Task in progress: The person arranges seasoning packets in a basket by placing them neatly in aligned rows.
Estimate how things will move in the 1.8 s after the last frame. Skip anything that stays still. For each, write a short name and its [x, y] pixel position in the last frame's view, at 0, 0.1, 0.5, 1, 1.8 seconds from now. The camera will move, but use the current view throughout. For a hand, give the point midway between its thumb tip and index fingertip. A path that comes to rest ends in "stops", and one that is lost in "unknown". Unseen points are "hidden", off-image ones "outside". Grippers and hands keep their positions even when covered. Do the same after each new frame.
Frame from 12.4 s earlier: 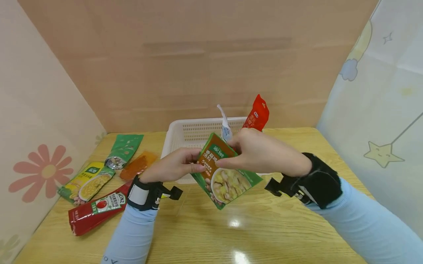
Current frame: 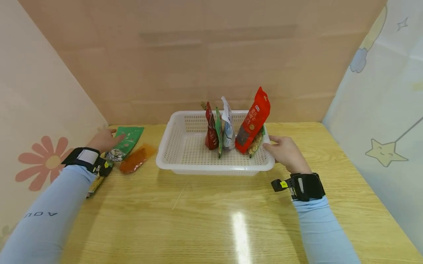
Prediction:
green salt pouch: [126, 142] [126, 142] [126, 140] [127, 140] [144, 102]

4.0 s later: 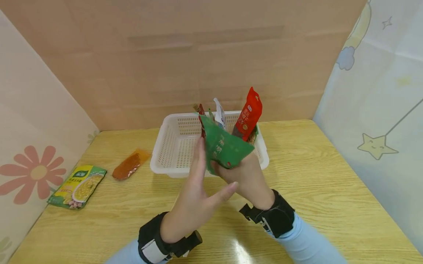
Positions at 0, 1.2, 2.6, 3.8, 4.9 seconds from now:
green salt pouch: [223, 147] [187, 146] [188, 124] [193, 128] [192, 129]
left hand: [222, 160] [185, 141] [186, 111] [196, 132] [133, 129]
right hand: [215, 153] [206, 165] [265, 142] stops

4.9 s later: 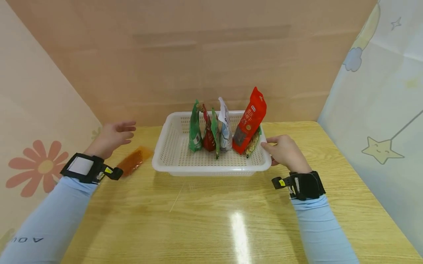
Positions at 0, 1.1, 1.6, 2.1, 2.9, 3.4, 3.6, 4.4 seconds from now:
clear orange sauce pouch: [133, 161] [137, 157] [119, 134] [145, 124] [198, 135] [203, 134] [206, 134] [196, 138]
left hand: [137, 128] [134, 160] [121, 132] [151, 123] [204, 139] [211, 140] [214, 135] [185, 120]
right hand: [267, 145] [267, 144] [267, 144] [267, 144] [267, 143] [244, 147] [219, 157] [222, 147]

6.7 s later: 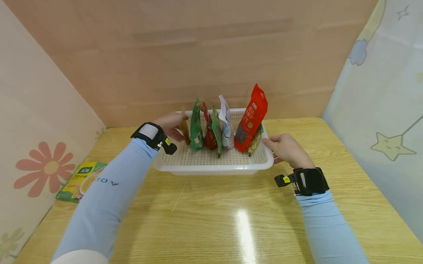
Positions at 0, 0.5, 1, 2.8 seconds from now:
left hand: [190, 118] [188, 111] [170, 101] unknown

